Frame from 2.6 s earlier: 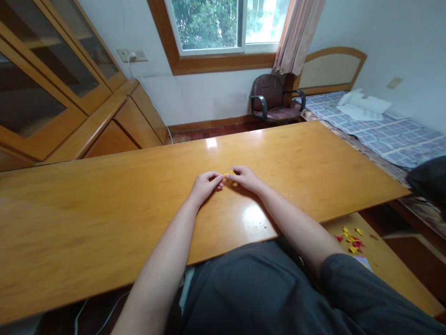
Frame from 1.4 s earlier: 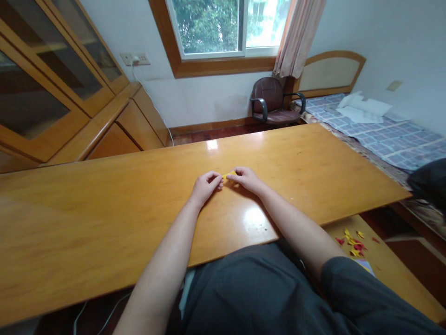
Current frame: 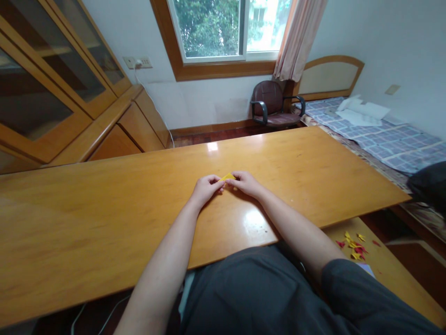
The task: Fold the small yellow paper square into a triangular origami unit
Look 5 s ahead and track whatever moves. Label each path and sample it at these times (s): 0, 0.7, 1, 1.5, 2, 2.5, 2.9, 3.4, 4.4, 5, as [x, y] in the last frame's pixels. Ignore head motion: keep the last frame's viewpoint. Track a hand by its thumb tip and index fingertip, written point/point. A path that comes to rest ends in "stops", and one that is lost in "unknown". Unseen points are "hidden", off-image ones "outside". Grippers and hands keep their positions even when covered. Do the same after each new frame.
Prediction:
left hand: [227, 183]/[223, 186] [221, 179]/[218, 181] [217, 175]/[215, 178] [224, 181]/[224, 182] [223, 180]/[222, 177] [224, 180]/[223, 176] [225, 181]/[224, 180] [224, 181]/[223, 183] [224, 180]/[224, 181] [223, 178]/[222, 179]

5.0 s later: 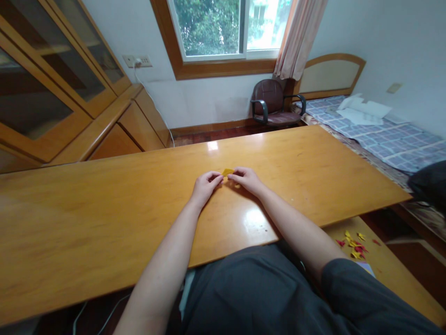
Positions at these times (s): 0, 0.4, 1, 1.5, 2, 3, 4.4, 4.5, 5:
left hand: [224, 177]/[222, 178] [218, 172]/[217, 167] [220, 176]/[216, 166] [221, 176]/[218, 167] [222, 177]/[222, 172] [223, 179]/[223, 176] stops

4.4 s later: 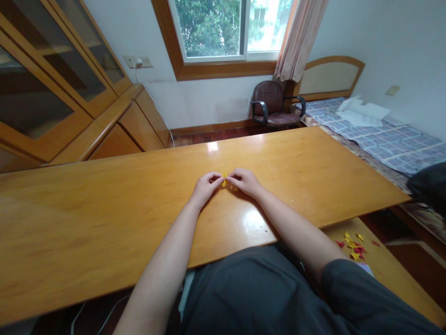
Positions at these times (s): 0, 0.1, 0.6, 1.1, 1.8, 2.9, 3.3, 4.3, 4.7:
left hand: [224, 179]/[223, 180] [224, 180]/[223, 179] [222, 177]/[221, 178] [221, 176]/[215, 175] [222, 177]/[223, 179] [216, 172]/[218, 178] [219, 174]/[220, 180] [221, 176]/[223, 178] [222, 176]/[223, 177]

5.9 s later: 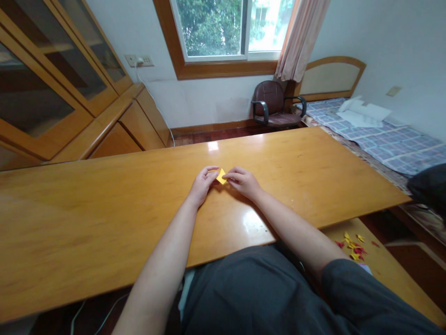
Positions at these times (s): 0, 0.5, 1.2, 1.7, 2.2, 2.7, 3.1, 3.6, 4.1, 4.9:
left hand: [218, 174]/[218, 169] [221, 178]/[218, 169] [223, 180]/[222, 171] stops

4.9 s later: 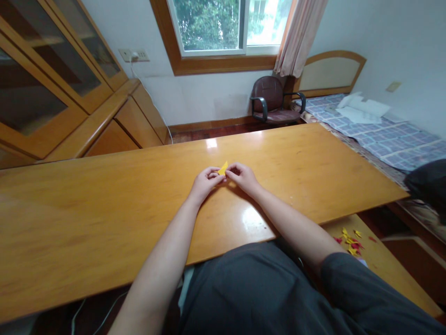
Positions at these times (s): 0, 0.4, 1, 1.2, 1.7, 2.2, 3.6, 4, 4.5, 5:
left hand: [225, 177]/[221, 172] [225, 178]/[220, 172] [226, 177]/[220, 172] [225, 177]/[220, 172] [224, 176]/[220, 175] [225, 176]/[220, 176] [226, 177]/[220, 176] [226, 178]/[219, 175] [227, 177]/[223, 181] [226, 177]/[223, 181]

